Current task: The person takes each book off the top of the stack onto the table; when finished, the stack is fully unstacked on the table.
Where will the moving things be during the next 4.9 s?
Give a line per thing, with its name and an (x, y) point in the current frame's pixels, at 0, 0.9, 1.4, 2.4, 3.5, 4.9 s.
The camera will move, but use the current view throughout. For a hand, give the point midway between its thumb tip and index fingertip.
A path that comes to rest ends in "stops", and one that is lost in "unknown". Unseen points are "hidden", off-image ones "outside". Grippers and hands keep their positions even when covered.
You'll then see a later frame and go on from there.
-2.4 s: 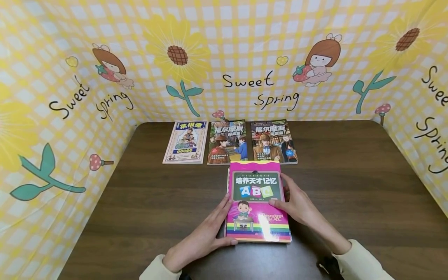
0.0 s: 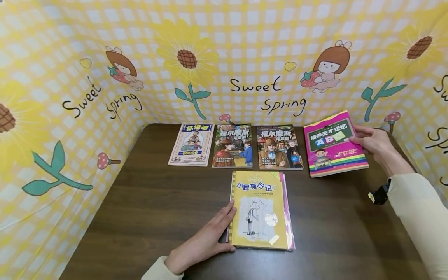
magenta ABC book: (334, 144) (322, 149) stops
yellow diary book: (260, 208) (260, 208) (260, 208) (259, 208) (295, 207) (337, 215)
right hand: (341, 131) (329, 143) (335, 138) (268, 196) (304, 192) (347, 209)

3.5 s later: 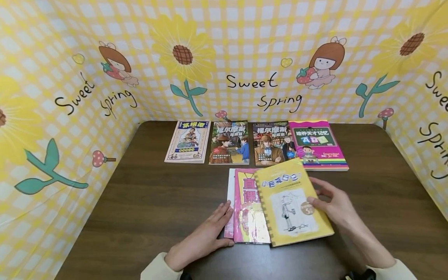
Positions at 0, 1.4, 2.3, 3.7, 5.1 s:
yellow diary book: (292, 202) (332, 208) stops
pink and yellow plastic-wrapped book: (252, 205) (252, 205) (260, 205) (278, 203) (266, 206)
white cat picture book: (231, 198) (231, 198) (231, 198) (222, 204) hidden
left hand: (227, 223) (227, 223) (226, 224) (192, 224) unknown
right hand: (300, 187) (342, 203) (269, 191) (288, 189) (274, 196)

